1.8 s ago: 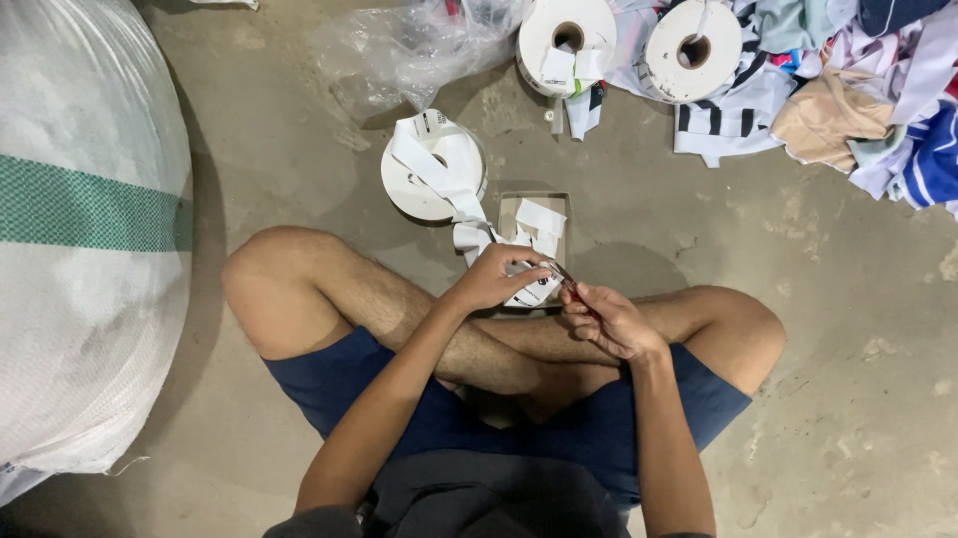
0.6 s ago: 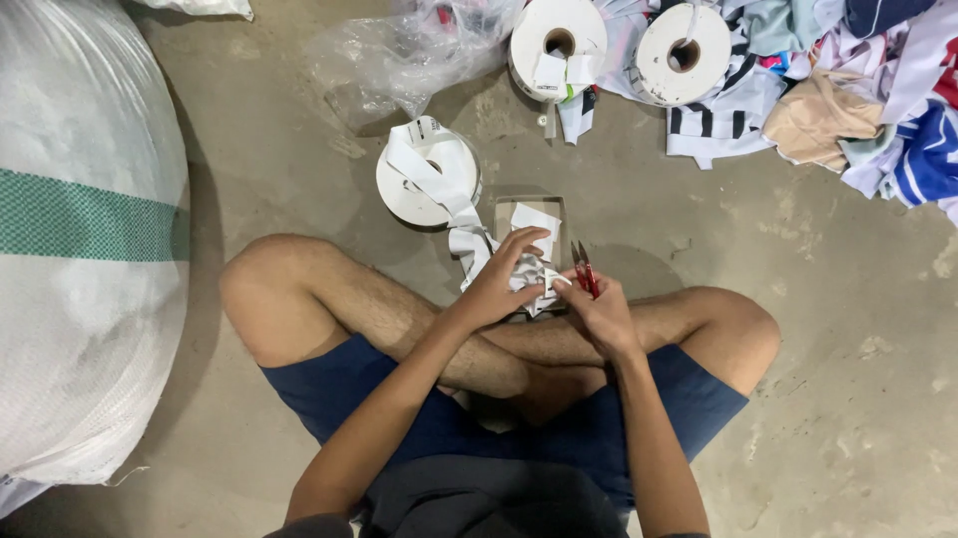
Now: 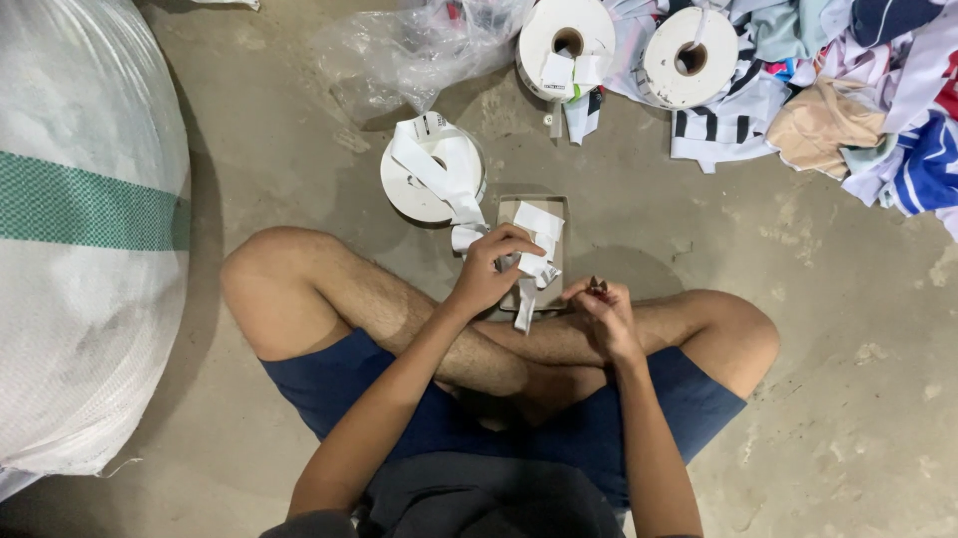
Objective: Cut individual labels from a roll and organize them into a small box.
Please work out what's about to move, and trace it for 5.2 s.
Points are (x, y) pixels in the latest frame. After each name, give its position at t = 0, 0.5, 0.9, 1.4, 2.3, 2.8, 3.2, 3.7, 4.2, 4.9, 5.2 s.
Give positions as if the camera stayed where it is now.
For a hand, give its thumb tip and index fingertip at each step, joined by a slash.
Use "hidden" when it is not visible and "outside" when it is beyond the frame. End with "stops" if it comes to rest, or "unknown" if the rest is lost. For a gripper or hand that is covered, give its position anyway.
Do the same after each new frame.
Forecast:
red thread snips: (596, 287) (575, 280) (578, 283) (577, 280) (578, 264) (568, 264) (575, 258) (609, 258) (583, 277) stops
white label strip trailing from a roll: (473, 236) (472, 237) (471, 236) (470, 236) (492, 241) (449, 214) (428, 201) (489, 246) (496, 246) (498, 240) (503, 238)
small cardboard box: (533, 251) (533, 251) (533, 251) (533, 251) (533, 251) (533, 251) (533, 251) (572, 258) stops
left hand: (527, 256)/(545, 251) (528, 258)/(551, 257) (533, 264)/(554, 258) (531, 274)/(546, 278) (487, 215)/(492, 209) (390, 175)/(405, 162) (350, 161)/(362, 141) (538, 284)/(552, 281) (539, 292)/(551, 292) (547, 265)/(557, 250) (546, 270)/(555, 247)
right hand: (584, 297)/(566, 292) (539, 288)/(546, 280) (540, 285)/(546, 284) (540, 283)/(546, 286) (552, 260)/(562, 266) (547, 270)/(561, 269) (572, 263)/(576, 271) (605, 266)/(602, 284) (568, 272)/(574, 308) (558, 277)/(560, 284) (558, 277)/(561, 282)

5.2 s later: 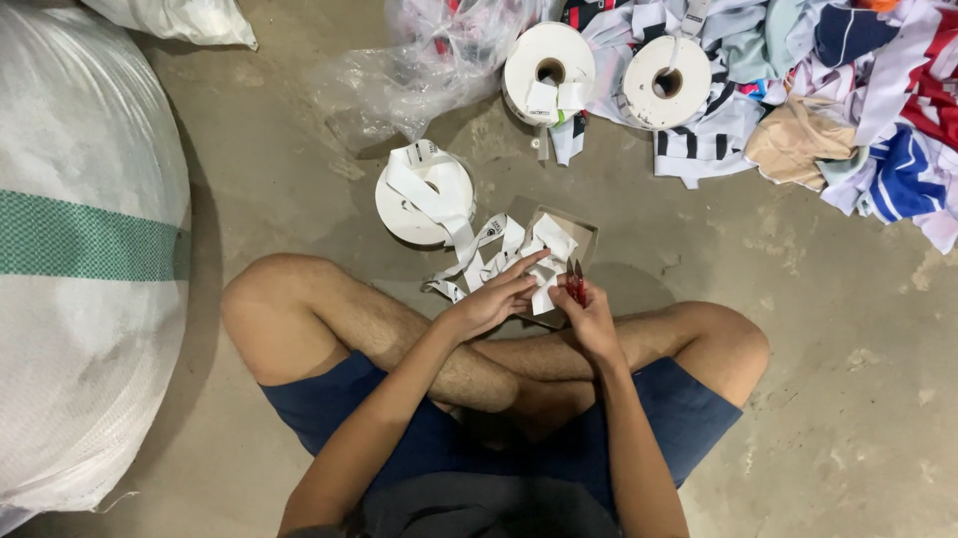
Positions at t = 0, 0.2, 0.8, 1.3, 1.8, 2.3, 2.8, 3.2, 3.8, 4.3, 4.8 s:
red thread snips: (575, 284) (572, 284) (560, 283) (563, 285) (570, 293) (593, 286) (590, 284) (591, 295) stops
white label strip trailing from a roll: (494, 248) (498, 236) (510, 258) (526, 254) (528, 250) (529, 252) (534, 260) (532, 257) (544, 265) stops
left hand: (536, 277)/(545, 255) (531, 268)/(540, 244) (531, 264)/(540, 247) (519, 264)/(527, 230) (528, 284)/(525, 223) (529, 294)/(536, 228) (537, 300)/(548, 242) (548, 296)/(561, 265) (539, 305)/(555, 250) (538, 309)/(552, 249) (539, 312)/(546, 249)
right hand: (548, 285)/(551, 289) (546, 289)/(548, 295) (537, 289)/(543, 302) (535, 295)/(539, 289) (540, 304)/(544, 293) (565, 282)/(575, 296) (543, 287)/(573, 298) (546, 292)/(575, 306) (549, 298)/(576, 311) (551, 293)/(573, 306) (550, 302)/(578, 315)

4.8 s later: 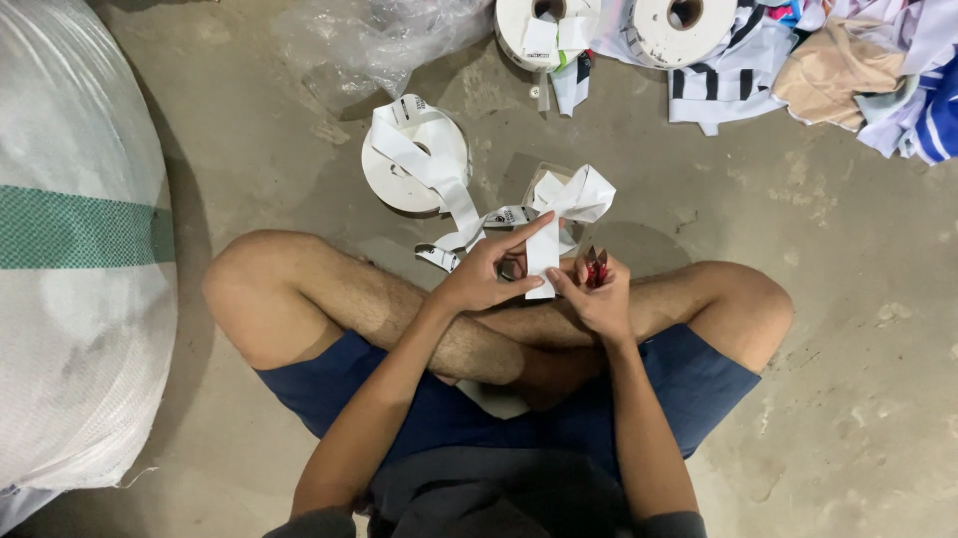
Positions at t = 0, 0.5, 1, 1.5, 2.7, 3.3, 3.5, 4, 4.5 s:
red thread snips: (596, 269) (594, 276) (604, 261) (618, 260) (589, 290) (579, 291) (614, 265) (608, 263) (611, 274)
white label strip trailing from a roll: (545, 230) (534, 230) (541, 241) (535, 233) (530, 239) (530, 242) (532, 244) (541, 256) (543, 251)
left hand: (539, 283)/(545, 215) (540, 268)/(548, 227) (538, 249)/(545, 261) (537, 243)/(542, 273) (516, 235)/(531, 225) (522, 248)/(529, 222) (529, 247)/(538, 219) (537, 275)/(554, 235) (536, 279)/(554, 226)
right hand: (552, 271)/(582, 283) (555, 271)/(584, 288) (567, 262)/(594, 276) (565, 253)/(600, 270) (543, 286)/(583, 302) (536, 286)/(568, 300) (584, 259)/(597, 278) (553, 264)/(594, 281) (562, 279)/(598, 292)

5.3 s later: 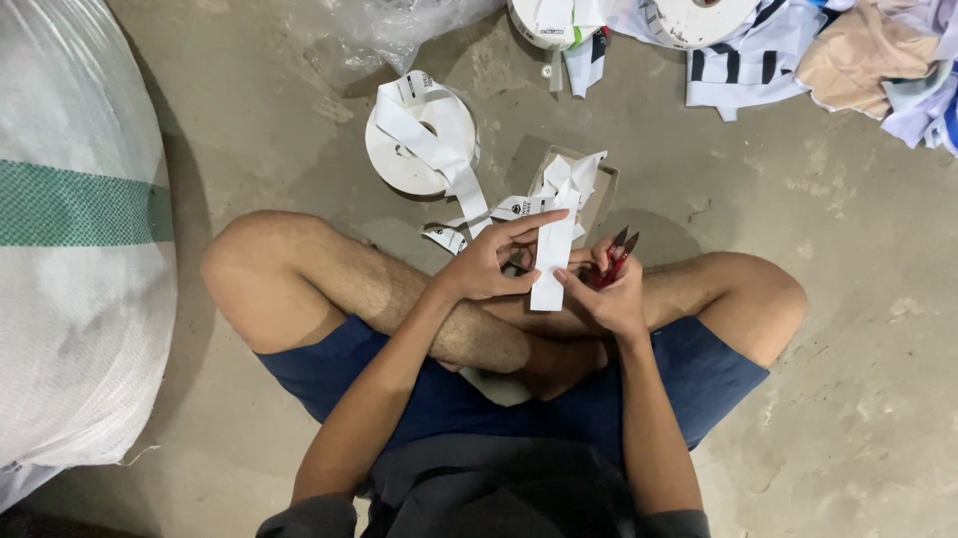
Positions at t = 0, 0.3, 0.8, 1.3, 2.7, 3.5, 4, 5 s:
red thread snips: (615, 259) (615, 263) (616, 266) (618, 267) (632, 251) (629, 251) (606, 273) (585, 276)
left hand: (544, 278)/(566, 210) (551, 271)/(564, 204) (546, 277)/(561, 202) (542, 269)/(559, 202) (540, 255)/(560, 230) (541, 249)/(546, 269) (534, 247)/(542, 205) (546, 281)/(566, 227)
right hand: (555, 274)/(600, 272) (550, 275)/(597, 275) (553, 275)/(598, 279) (552, 274)/(599, 281) (581, 251)/(614, 259) (564, 256)/(611, 257) (550, 267)/(590, 289) (584, 283)/(573, 271)

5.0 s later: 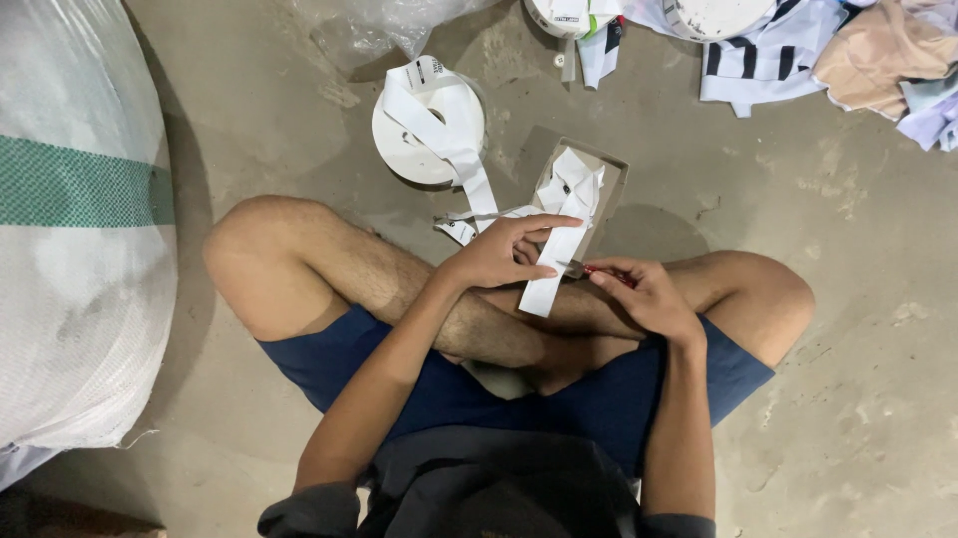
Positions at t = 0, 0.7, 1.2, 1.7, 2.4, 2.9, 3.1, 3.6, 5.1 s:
red thread snips: (593, 271) (585, 268) (585, 268) (582, 268) (583, 268) (579, 269) (579, 270) (580, 271) (614, 272)
white label strip trailing from a roll: (560, 245) (561, 247) (563, 249) (561, 249) (565, 247) (567, 247) (567, 246) (568, 246) (564, 214)

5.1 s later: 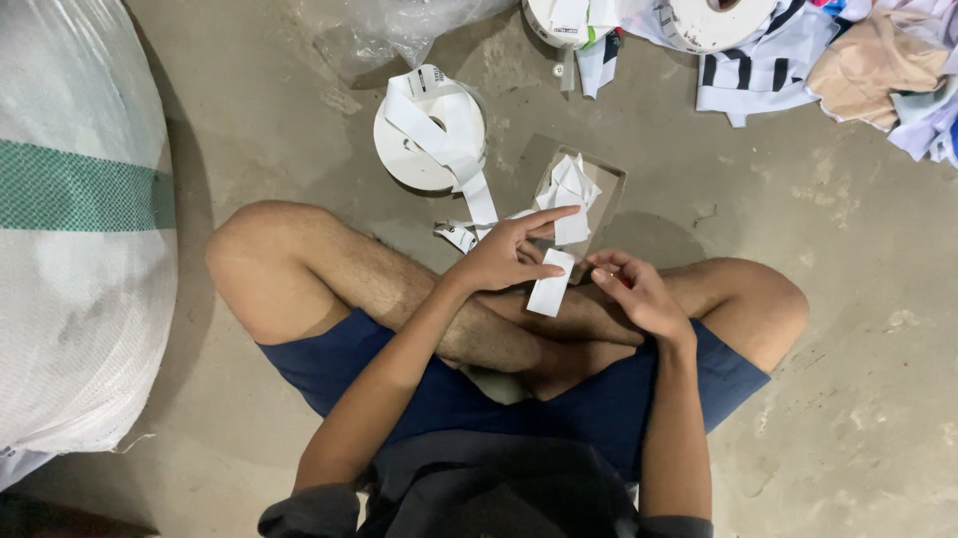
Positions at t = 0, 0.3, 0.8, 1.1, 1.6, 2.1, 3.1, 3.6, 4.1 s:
red thread snips: (614, 275) (599, 253) (584, 237) (592, 234) (586, 231) (643, 223) (620, 232) (571, 211) (628, 226)
white label strip trailing from a roll: (566, 217) (564, 211) (499, 183) (480, 189) (492, 192) (532, 217) (551, 247) (506, 191) (533, 232)
single white label: (551, 282) (552, 281) (557, 237) (555, 236) (563, 238) (563, 238) hidden hidden hidden
left hand: (565, 272)/(578, 205) (564, 271)/(574, 198) (479, 176)/(486, 165) (467, 169)/(465, 190) (480, 174)/(487, 191) (548, 233)/(557, 206) (538, 249)/(557, 232) (500, 183)/(495, 191) (548, 229)/(547, 226)
right hand: (593, 271)/(585, 264) (567, 262)/(573, 256) (582, 232)/(580, 220) (588, 235)/(584, 229) (582, 228)/(571, 221) (629, 220)/(615, 241) (574, 250)/(612, 245) (565, 232)/(579, 217) (591, 218)/(609, 232)

